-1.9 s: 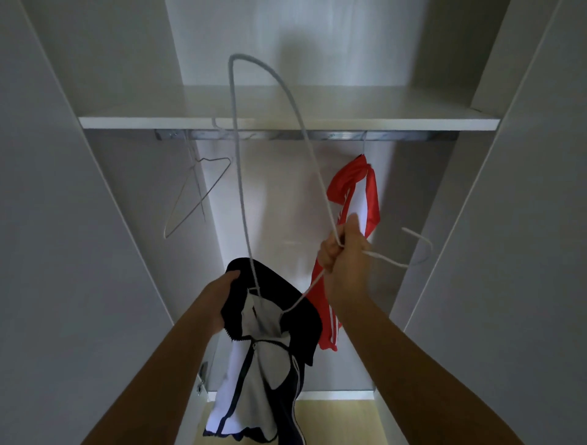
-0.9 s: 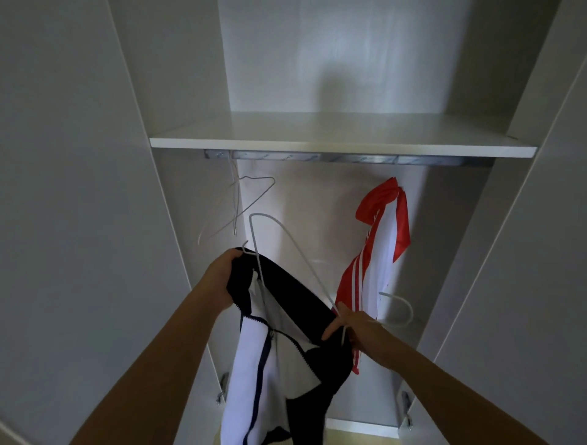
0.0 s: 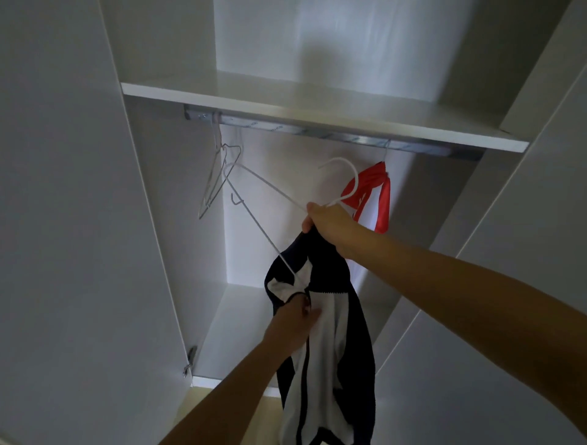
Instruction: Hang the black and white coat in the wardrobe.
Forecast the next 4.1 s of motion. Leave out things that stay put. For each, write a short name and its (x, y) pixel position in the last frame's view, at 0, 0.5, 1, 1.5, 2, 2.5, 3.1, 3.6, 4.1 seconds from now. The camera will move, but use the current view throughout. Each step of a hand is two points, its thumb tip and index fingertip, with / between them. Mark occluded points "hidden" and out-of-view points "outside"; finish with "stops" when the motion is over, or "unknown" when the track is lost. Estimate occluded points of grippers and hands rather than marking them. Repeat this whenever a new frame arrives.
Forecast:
black and white coat: (326, 339) (337, 310) (349, 321) (353, 326) (318, 298) (318, 305) (307, 303) (307, 289) (301, 249)
white clothes hanger: (289, 211) (322, 192) (350, 198) (349, 245) (333, 224) (330, 234) (327, 229) (316, 233) (313, 187)
left hand: (315, 306)/(309, 312) (309, 315)/(311, 319) (283, 255)/(291, 255) (260, 235)/(263, 227) (229, 206)/(226, 201) (221, 213)/(216, 203) (226, 206)/(221, 197) (263, 203)/(257, 195) (269, 195)/(268, 186)
right hand: (311, 202)/(305, 229) (349, 186)/(348, 208) (381, 193)/(392, 225) (374, 243)/(397, 260) (361, 222)/(382, 245) (352, 235)/(374, 253) (355, 235)/(373, 255) (307, 228)/(326, 239) (312, 186)/(314, 196)

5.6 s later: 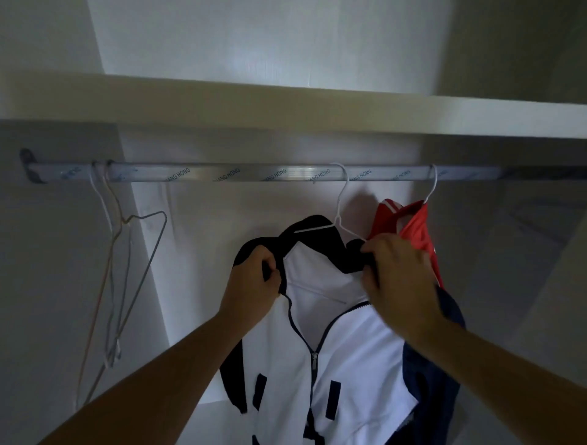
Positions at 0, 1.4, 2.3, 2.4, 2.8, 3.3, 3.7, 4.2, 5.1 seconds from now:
black and white coat: (335, 353) (350, 334) (351, 350) (348, 347) (346, 344) (356, 340) (368, 336) (394, 345) (370, 336)
white clothes hanger: (338, 225) (338, 225) (338, 225) (338, 225) (338, 225) (337, 217) (344, 216) (341, 220) (354, 211)
red and white jacket: (408, 228) (408, 228) (408, 228) (408, 228) (408, 228) (408, 228) (408, 228) (408, 228) (437, 327)
left hand: (272, 269)/(273, 271) (317, 370)/(308, 379) (326, 322)/(324, 325) (322, 317)/(322, 321) (323, 296)/(318, 299) (373, 244)/(351, 239) (363, 241)/(358, 261) (361, 252)/(358, 245) (374, 229)/(367, 244)
right hand: (363, 273)/(362, 263) (325, 349)/(324, 363) (335, 272)/(332, 286) (332, 266)/(328, 281) (327, 259)/(322, 271) (401, 273)/(390, 268) (379, 332)/(376, 325) (444, 334)/(462, 332) (452, 267)/(455, 259)

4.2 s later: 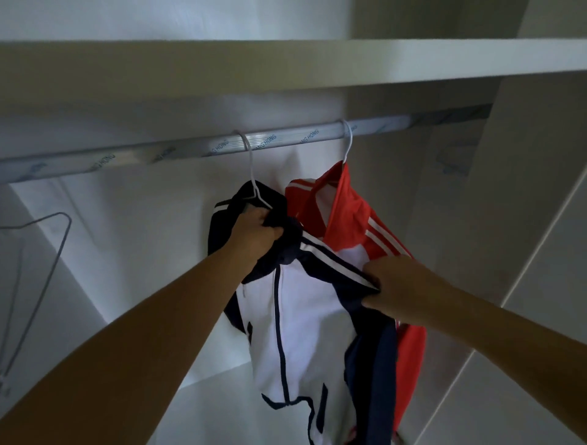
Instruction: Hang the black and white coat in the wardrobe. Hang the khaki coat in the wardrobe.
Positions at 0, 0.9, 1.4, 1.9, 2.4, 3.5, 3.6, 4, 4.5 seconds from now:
black and white coat: (307, 317) (288, 311) (296, 310) (320, 302) (335, 336) hidden hidden hidden hidden
white clothes hanger: (256, 195) (263, 183) (269, 184) (283, 181) hidden hidden hidden hidden hidden
red and white jacket: (358, 243) (357, 286) (359, 286) (380, 280) (466, 296) hidden hidden hidden hidden
left hand: (280, 225)/(278, 218) (287, 200)/(279, 217) (295, 208)/(286, 214) (310, 216)/(283, 197) outside unknown
right hand: (358, 294)/(370, 290) (370, 225)/(375, 215) (367, 229)/(378, 226) (401, 236)/(396, 217) outside unknown

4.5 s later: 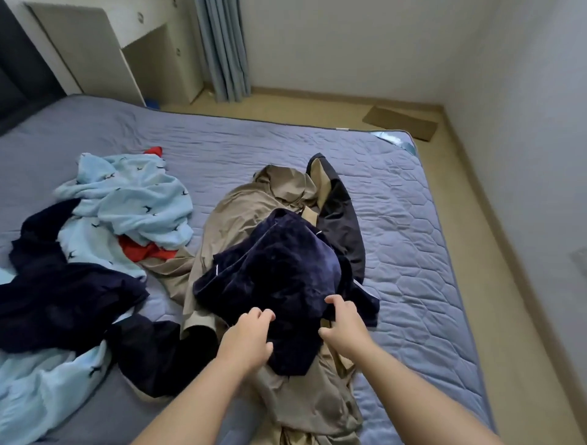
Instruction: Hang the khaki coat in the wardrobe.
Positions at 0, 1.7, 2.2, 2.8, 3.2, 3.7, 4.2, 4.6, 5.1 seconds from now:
navy fleece garment: (275, 280) (130, 267) outside (60, 305) stops
navy pants with white stripes: (362, 303) (362, 303) (362, 303) (362, 303) (362, 303) (288, 286) stops
left hand: (274, 334)/(275, 309) (11, 172)/(5, 154) outside (182, 315)/(187, 301) (229, 329)/(232, 317) (253, 321)/(263, 288) (258, 301)/(261, 302) (253, 293)/(250, 282) (240, 285)/(221, 280)
right hand: (322, 327)/(323, 298) (118, 199)/(123, 192) (69, 248)/(91, 224) (253, 330)/(256, 311) (285, 340)/(270, 304) (291, 322)/(277, 319) (294, 313)/(292, 308) (279, 297)/(292, 280) (275, 316)/(268, 307)

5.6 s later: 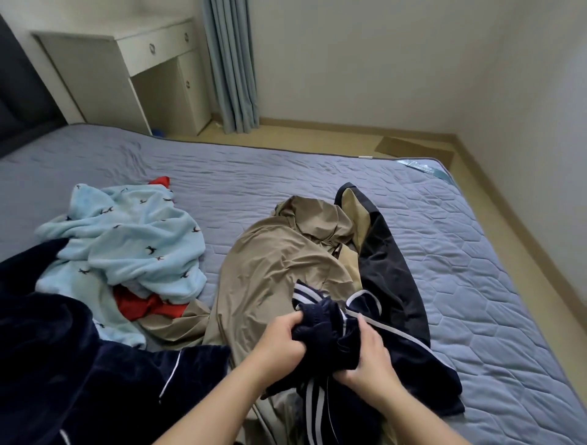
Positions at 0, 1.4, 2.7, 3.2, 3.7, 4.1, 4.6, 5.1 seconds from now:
navy pants with white stripes: (353, 353) outside hidden hidden hidden hidden hidden hidden
left hand: (297, 350)/(324, 328) (62, 433)/(72, 376) unknown
right hand: (331, 373)/(354, 318) (225, 404)/(233, 372) unknown

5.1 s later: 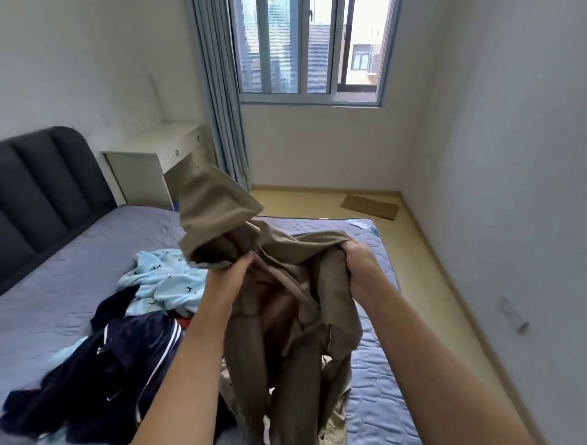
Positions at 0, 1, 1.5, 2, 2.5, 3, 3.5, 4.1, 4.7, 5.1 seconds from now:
khaki coat: (284, 307) (329, 322) (314, 326) (328, 319) (304, 335) (292, 317) (299, 262) (280, 231) (255, 245) (282, 243)
left hand: (250, 251)/(238, 251) (316, 255)/(326, 258) (296, 227)/(313, 232) (288, 249)/(286, 276) (304, 235)/(324, 243) (265, 246)/(266, 208) (260, 98)/(246, 108) (198, 54)/(189, 53) (186, 44)/(184, 53) (154, 105)/(154, 108)
right hand: (337, 243)/(324, 236) (364, 227)/(357, 226) (330, 301)/(326, 307) (357, 238)/(348, 236) (311, 335)/(299, 313) (350, 239)/(336, 233) (351, 217)/(351, 204) (435, 149)/(413, 145) (362, 213)/(357, 207) (404, 140)/(399, 148)

